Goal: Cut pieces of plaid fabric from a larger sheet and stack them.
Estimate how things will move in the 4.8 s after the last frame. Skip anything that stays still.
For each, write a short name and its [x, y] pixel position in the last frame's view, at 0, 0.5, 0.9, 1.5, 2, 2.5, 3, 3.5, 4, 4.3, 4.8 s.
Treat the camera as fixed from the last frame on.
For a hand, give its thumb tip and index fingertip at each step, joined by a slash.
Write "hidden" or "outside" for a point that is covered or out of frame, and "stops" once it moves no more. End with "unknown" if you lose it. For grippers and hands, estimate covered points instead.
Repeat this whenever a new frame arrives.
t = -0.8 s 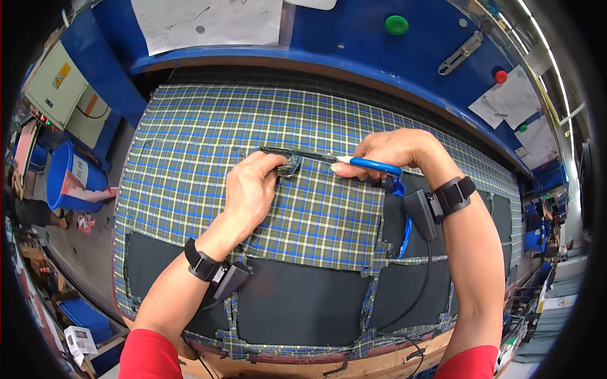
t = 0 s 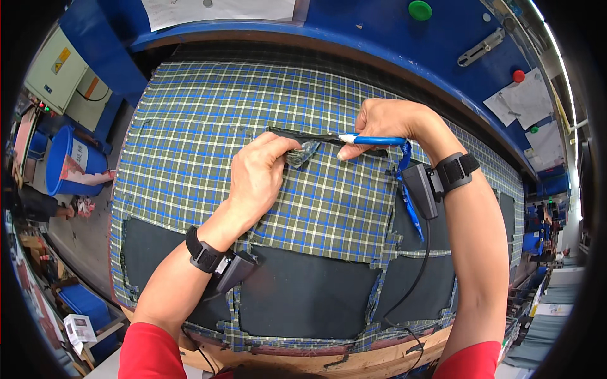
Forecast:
blue-handled scissors: [347, 138] [518, 295] [420, 277] [429, 320] [429, 320] [429, 320] [429, 320] [429, 320] [429, 320] [429, 320] hidden
rectangular bundle of green plaid fabric pieces: [322, 201] [317, 191] [330, 187] outside outside outside outside outside outside outside outside
left hand: [277, 156]/[295, 143] [279, 158]/[258, 140] [309, 129]/[295, 118] [466, 364]/[474, 331] outside unknown
right hand: [340, 162]/[375, 151] [507, 302]/[523, 299] [404, 287]/[426, 288] [437, 362]/[491, 284] outside unknown

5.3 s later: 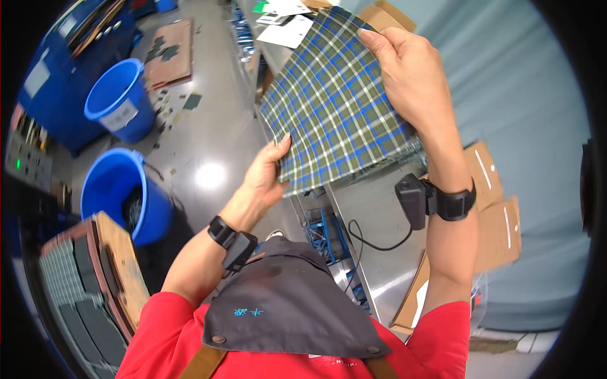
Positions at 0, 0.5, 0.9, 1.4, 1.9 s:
rectangular bundle of green plaid fabric pieces: [335, 109] [383, 154] [398, 119] [381, 129] [380, 128]
left hand: [283, 136]/[297, 136] [354, 135]/[347, 134] [384, 92]/[383, 93] [375, 99]/[369, 100] [371, 99]/[365, 100]
right hand: [365, 33]/[383, 59] [434, 167]/[428, 183] [436, 153]/[422, 160] [413, 158]/[406, 170] [409, 156]/[402, 169]

